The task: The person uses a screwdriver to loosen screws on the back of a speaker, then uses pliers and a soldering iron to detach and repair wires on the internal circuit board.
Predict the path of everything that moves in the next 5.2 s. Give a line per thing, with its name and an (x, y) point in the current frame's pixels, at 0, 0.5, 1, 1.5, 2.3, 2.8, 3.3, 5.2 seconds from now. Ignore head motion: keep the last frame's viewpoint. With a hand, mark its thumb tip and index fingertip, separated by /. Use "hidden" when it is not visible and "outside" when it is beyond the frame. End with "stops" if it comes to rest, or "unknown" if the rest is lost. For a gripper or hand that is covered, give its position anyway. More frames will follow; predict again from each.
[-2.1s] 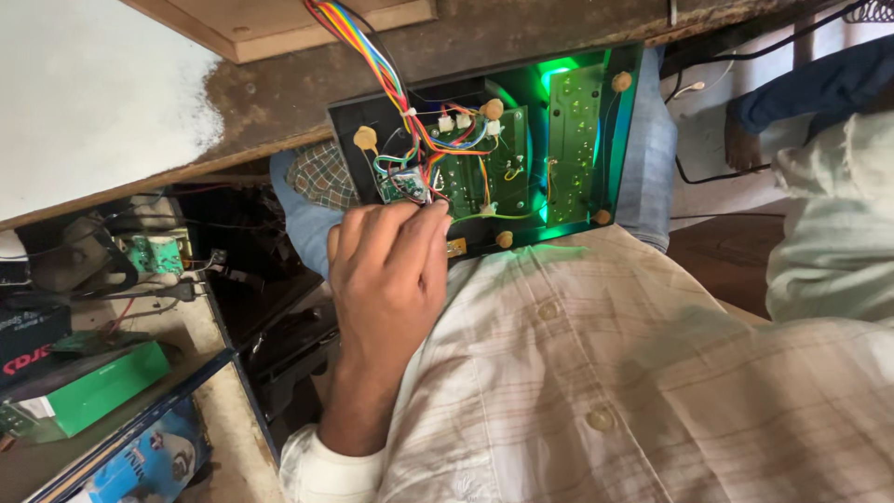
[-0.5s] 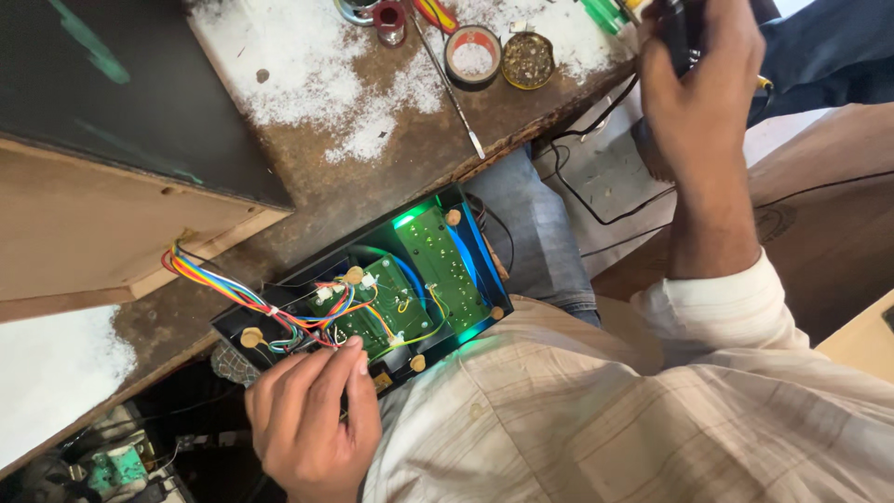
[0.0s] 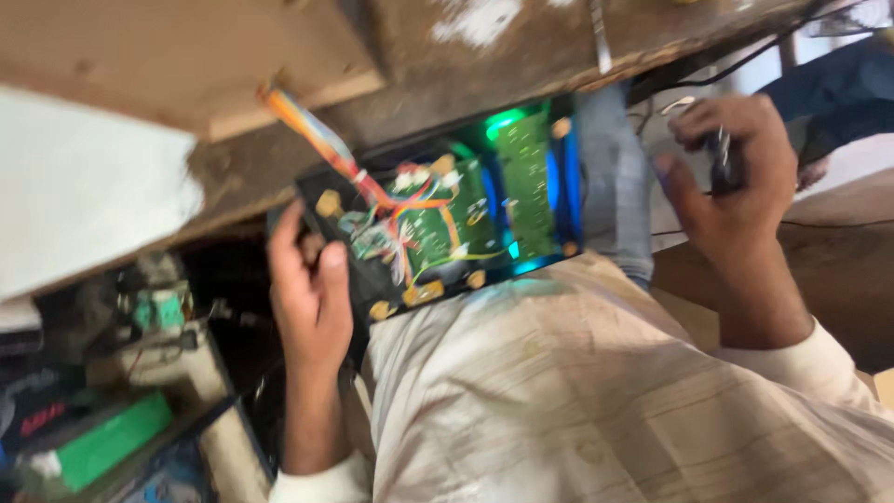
black speaker panel with circuit boards: (444, 207) (441, 217) (417, 132) (434, 160) (427, 201) (407, 240) (439, 218) (439, 218)
dark-handled wire cutter pliers: (724, 158) (633, 296) (763, 152) (752, 198) (683, 242) (550, 329) (608, 306) (721, 225)
short white wire: hidden hidden hidden hidden (434, 291) (253, 442) (387, 412) hidden
left hand: (333, 251)/(306, 208) (249, 235)/(279, 214) (401, 309)/(397, 303) (460, 237)/(464, 235) (407, 306)/(411, 291) (244, 456)/(254, 442) (333, 377)/(352, 334) outside
right hand: (653, 156)/(688, 138) (566, 278)/(617, 260) (640, 127)/(671, 116) (601, 164)/(652, 151) (588, 184)/(639, 201) (531, 305)/(533, 301) (554, 304)/(563, 263) (678, 221)/(715, 163)

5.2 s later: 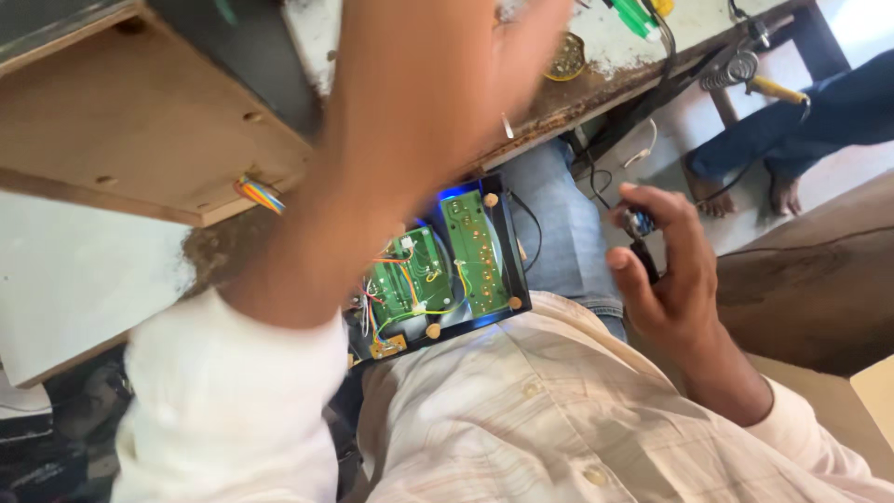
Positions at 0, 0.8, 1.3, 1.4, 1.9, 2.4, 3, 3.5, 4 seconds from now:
dark-handled wire cutter pliers: (640, 238) (544, 247) (552, 247) (543, 250) (540, 242) (638, 191) (609, 253) (603, 249) (573, 263)
short white wire: hidden (513, 240) (523, 240) hidden hidden hidden (554, 230) (550, 230) (553, 239)
left hand: (597, 63)/(601, 39) (501, 254)/(497, 229) (514, 256)/(508, 223) (509, 260)/(502, 226) (510, 231)/(502, 226) (550, 237)/(542, 218) (548, 245)/(544, 221) (546, 242)/(539, 223) (548, 260)/(547, 228)
right hand: (602, 239)/(624, 184) (517, 273)/(516, 198) (519, 270)/(522, 204) (517, 275)/(518, 211) (510, 251)/(523, 196) (624, 221)/(626, 152) (574, 270)/(588, 206) (565, 266)/(581, 205) (544, 282)/(555, 228)

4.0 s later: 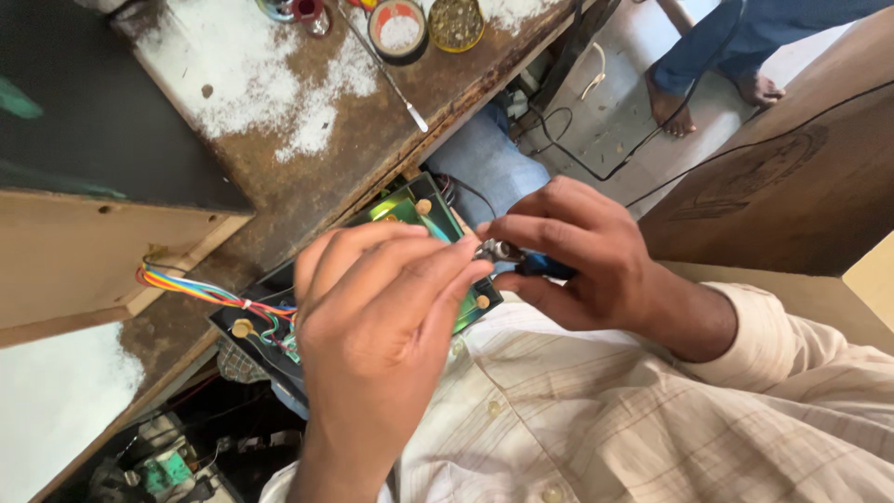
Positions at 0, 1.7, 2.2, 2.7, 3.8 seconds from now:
short white wire: (478, 251) hidden (379, 229) hidden (305, 134)
round yellow flux tin: (457, 22) (457, 22) outside (355, 147) (355, 147)
left hand: (481, 273)/(466, 244) (400, 249)/(390, 228) (378, 240)/(364, 240) (312, 189)/(300, 176) (305, 141)/(292, 141)
right hand: (495, 284)/(491, 227) outside (498, 25)/outside (423, 138)/(388, 63) (623, 48)/(643, 14)

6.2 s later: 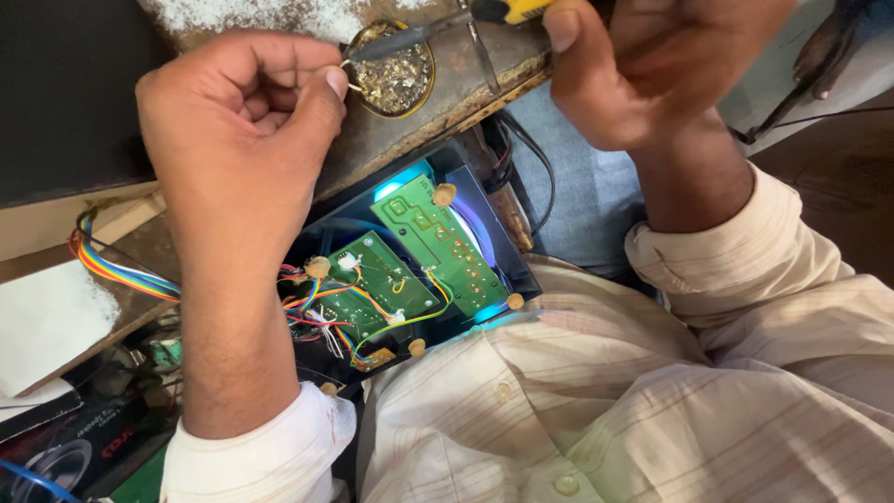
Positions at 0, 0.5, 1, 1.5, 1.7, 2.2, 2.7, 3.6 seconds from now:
short white wire: (346, 74) (346, 82) (318, 183) (309, 373) (296, 380) (307, 381) stops
yellow-handled soldering iron: (506, 8) (518, 141) (527, 235) (534, 305) (476, 319) (481, 317) (493, 297) (486, 300)
left hand: (333, 67)/(332, 58) (333, 71)/(330, 70) (294, 227)/(284, 221) (303, 375)/(289, 378) (295, 379)/(283, 387) (310, 381)/(294, 390) stops

